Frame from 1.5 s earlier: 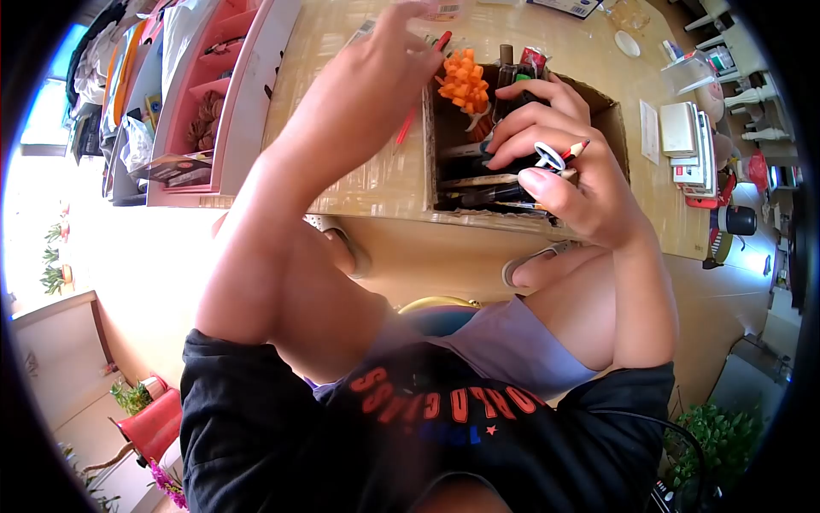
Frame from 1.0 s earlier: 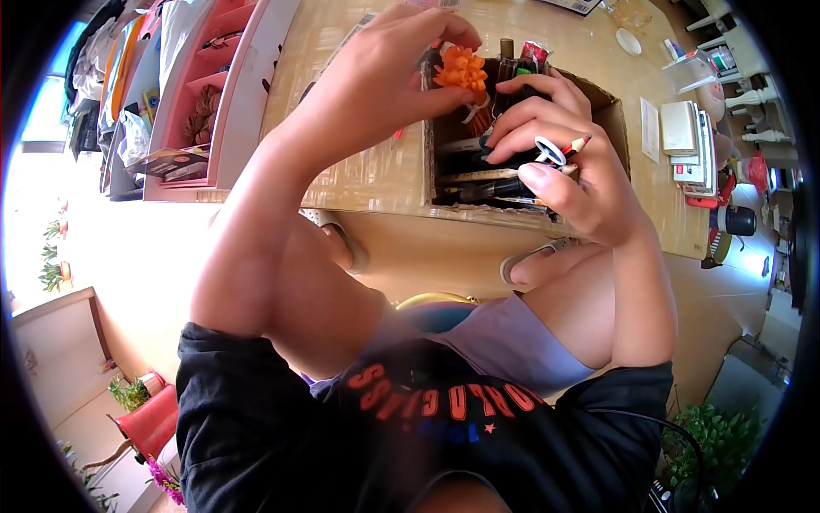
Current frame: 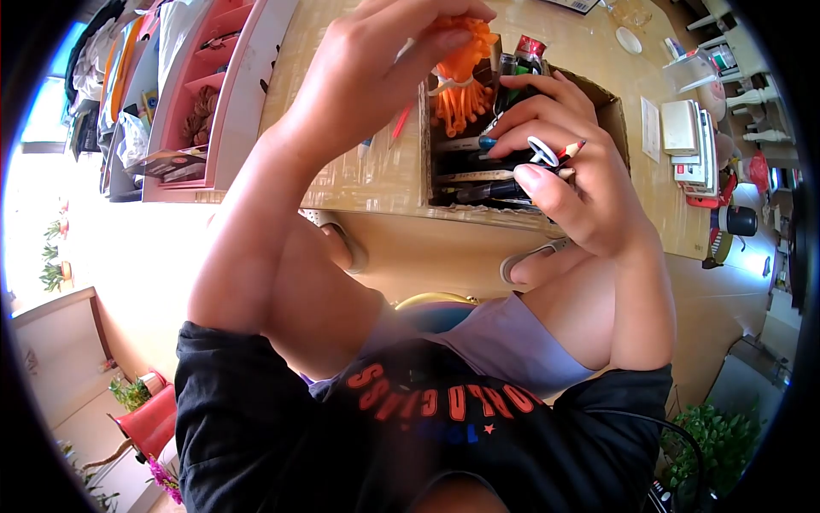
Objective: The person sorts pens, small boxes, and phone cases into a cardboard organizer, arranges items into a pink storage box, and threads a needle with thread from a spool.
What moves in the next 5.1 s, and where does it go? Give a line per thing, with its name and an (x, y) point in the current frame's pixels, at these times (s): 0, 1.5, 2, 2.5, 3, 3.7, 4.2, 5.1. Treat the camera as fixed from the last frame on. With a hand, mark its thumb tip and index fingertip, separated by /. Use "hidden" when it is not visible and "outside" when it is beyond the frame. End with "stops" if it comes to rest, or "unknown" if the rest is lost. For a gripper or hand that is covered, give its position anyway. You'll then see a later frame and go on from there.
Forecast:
blue marker: hidden hidden (365, 54) (365, 54) (382, 61) (388, 56) (424, 77) (478, 74)
white marker with black cap: hidden hidden (345, 35) (349, 50) (368, 60) (350, 63) (384, 78) (432, 52)
left hand: (460, 52)/(474, 11) (377, 50)/(371, 35) (350, 76)/(334, 61) (361, 79)/(335, 54) (388, 87)/(352, 86) (392, 26)/(395, 29) (410, 29)/(406, 28) (465, 95)/(464, 71)
right hand: (522, 173)/(517, 155) (515, 152)/(501, 134) (502, 135)/(492, 130) (513, 142)/(495, 128) (528, 161)/(512, 141) (530, 165)/(512, 135) (525, 219)/(507, 130) (564, 167)/(546, 96)

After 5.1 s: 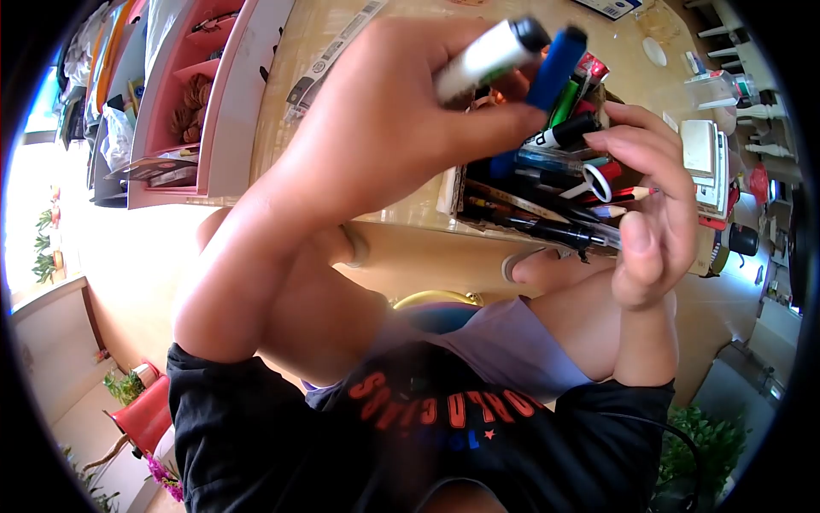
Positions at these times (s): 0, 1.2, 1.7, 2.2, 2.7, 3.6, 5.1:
blue marker: (541, 96) (470, 217) (470, 217) (470, 217) (470, 217) (480, 225) (394, 86)
white marker with black cap: (484, 59) (594, 202) (526, 173) (494, 205) (494, 205) (503, 221) hidden
long white pen refill packet: (331, 56) (331, 56) (342, 36) (335, 53) (551, 22) (747, 247) (583, 227)
left hand: (523, 119)/(520, 88) (525, 196)/(520, 164) (340, 57)/(320, 50) (339, 46)/(322, 47) (499, 24)/(509, 41) (505, 302)/(501, 197) outside/(355, 3)
right hand: (621, 221)/(611, 135) (634, 255)/(638, 187) (580, 200)/(565, 169) (606, 201)/(592, 169) (638, 227)/(644, 178) (749, 221)/(731, 180) (608, 254)/(616, 212)

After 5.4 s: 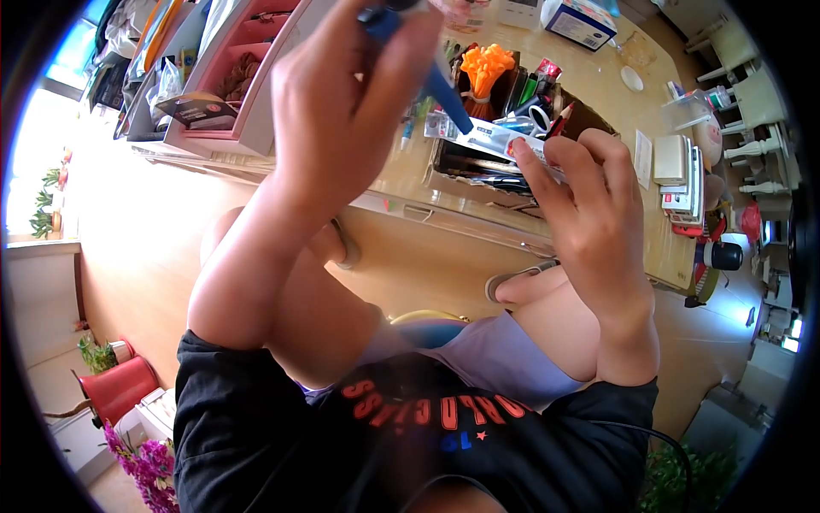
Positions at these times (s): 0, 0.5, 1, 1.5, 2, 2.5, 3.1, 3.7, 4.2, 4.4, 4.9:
blue marker: (427, 74) (486, 116) (498, 177) (508, 136) (486, 160) stops
white marker with black cap: (407, 10) (480, 115) (519, 193) (519, 157) (507, 151) (496, 148) stops
long white pen refill packet: (500, 140) (496, 165) (523, 159) (483, 155) stops
clear and dark gray pen: (412, 80) (412, 80) (412, 80) (412, 80) (412, 80) (411, 79) (410, 78) (479, 45) (535, 139) (514, 139) (502, 157)
left hand: (413, 20)/(419, 14) (496, 125)/(485, 93) (478, 186)/(478, 151) (483, 166)/(472, 146) (505, 240)/(477, 130) (406, 84)/(400, 70) (412, 92)/(389, 100) (464, 37)/(473, 34) (410, 47)/(411, 35) (413, 80)/(403, 75) (406, 96)/(382, 93)
right hand: (543, 203)/(537, 155) (535, 205)/(509, 164) (571, 176)/(572, 158) (557, 168)/(557, 154) (537, 163)/(536, 137) (531, 174)/(530, 122) (527, 180)/(505, 133) (551, 135)/(567, 73) (600, 149)/(613, 102) (558, 142)/(587, 101) (512, 141)/(532, 153)

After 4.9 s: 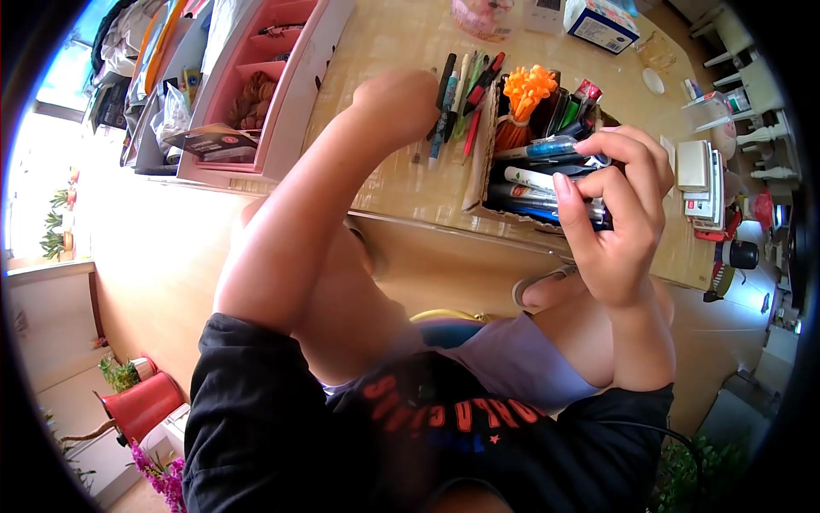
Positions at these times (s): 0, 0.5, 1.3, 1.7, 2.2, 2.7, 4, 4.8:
clear and dark gray pen: (564, 208) (546, 218) stops
slim translucent pen: (419, 144) (433, 101) (573, 138) (582, 187) (541, 195) stops
blue patterned pen: (443, 113) (443, 113) (443, 113) (443, 113) (448, 109) (528, 94) (559, 168) (547, 130)
light green pen: (466, 87) (466, 87) (466, 87) (466, 87) (443, 109) hidden (453, 68) (488, 29)
left hand: (439, 116)/(412, 111) (452, 102)/(425, 103) (476, 10)/(504, 68) (449, 113)/(430, 116) (447, 147)/(424, 138) (507, 107)/(512, 79) (424, 75)/(423, 60) (473, 49)/(459, 41)
right hand: (567, 182)/(588, 198) (578, 212)/(589, 198) (629, 197)/(644, 156) (627, 188)/(622, 146) (588, 193)/(575, 169) (621, 190)/(611, 154) (575, 222)/(571, 177) (574, 196)/(589, 141)

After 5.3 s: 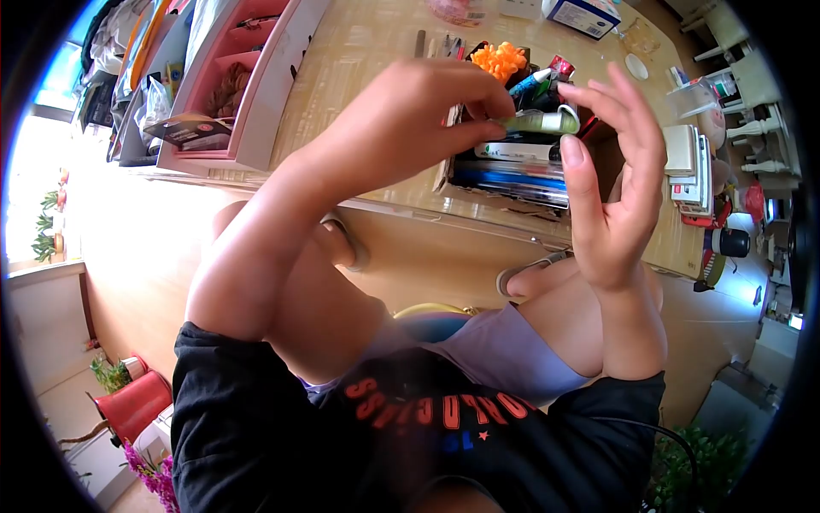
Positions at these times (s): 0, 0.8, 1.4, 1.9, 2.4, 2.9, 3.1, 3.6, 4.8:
white pen with black grip: (427, 76) (427, 76) (428, 78) (462, 58) (514, 151) (522, 153) (523, 146) (514, 147) (463, 168)
black pen: (419, 47) (419, 47) (419, 47) (419, 47) (419, 47) (419, 47) (418, 91) (403, 26) (521, 66)
left hand: (491, 135)/(497, 114) (422, 57)/(413, 52) (427, 112)/(394, 104) (446, 84)/(414, 99) (509, 177)/(495, 186) (419, 102)/(413, 106) (416, 114)/(396, 112) (396, 51)/(374, 62) (499, 89)/(498, 47)
right hand: (570, 140)/(588, 86) (549, 151)/(561, 146) (563, 161)/(562, 145) (562, 155)/(554, 111) (498, 219)/(529, 153) (557, 163)/(566, 129) (564, 155)/(570, 135) (595, 155)/(596, 107) (493, 239)/(482, 224)

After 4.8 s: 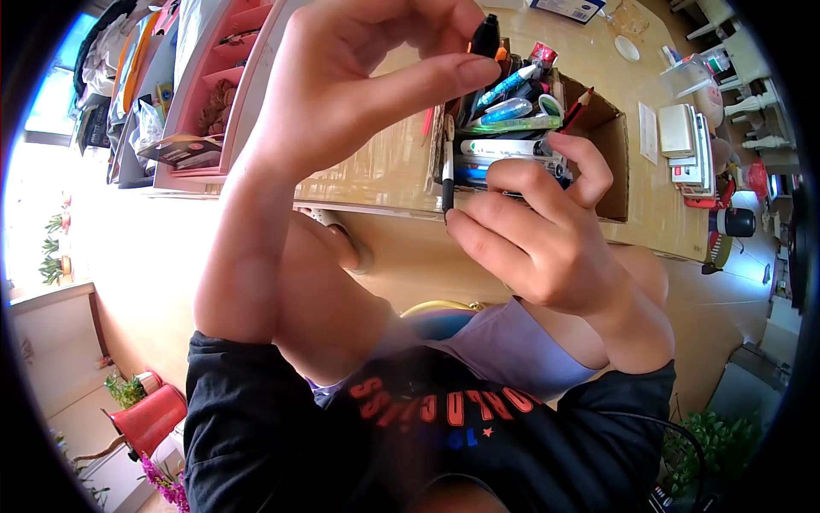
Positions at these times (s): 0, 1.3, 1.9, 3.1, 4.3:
white pen with black grip: (448, 167) hidden (478, 115) (478, 115) hidden
black pen: (479, 58) (500, 76) (497, 98) hidden hidden
bunch of red pencil and pens: (429, 115) (429, 115) (429, 115) (417, 34) (474, 181)
left hand: (468, 84)/(464, 41) (501, 94)/(491, 79) (430, 32)/(427, 27) (397, 68)/(386, 59) (477, 156)/(544, 177)
right hand: (481, 237)/(467, 222) (536, 122)/(536, 85) (644, 130)/(597, 53) (676, 150)/(648, 104) (489, 240)/(489, 191)

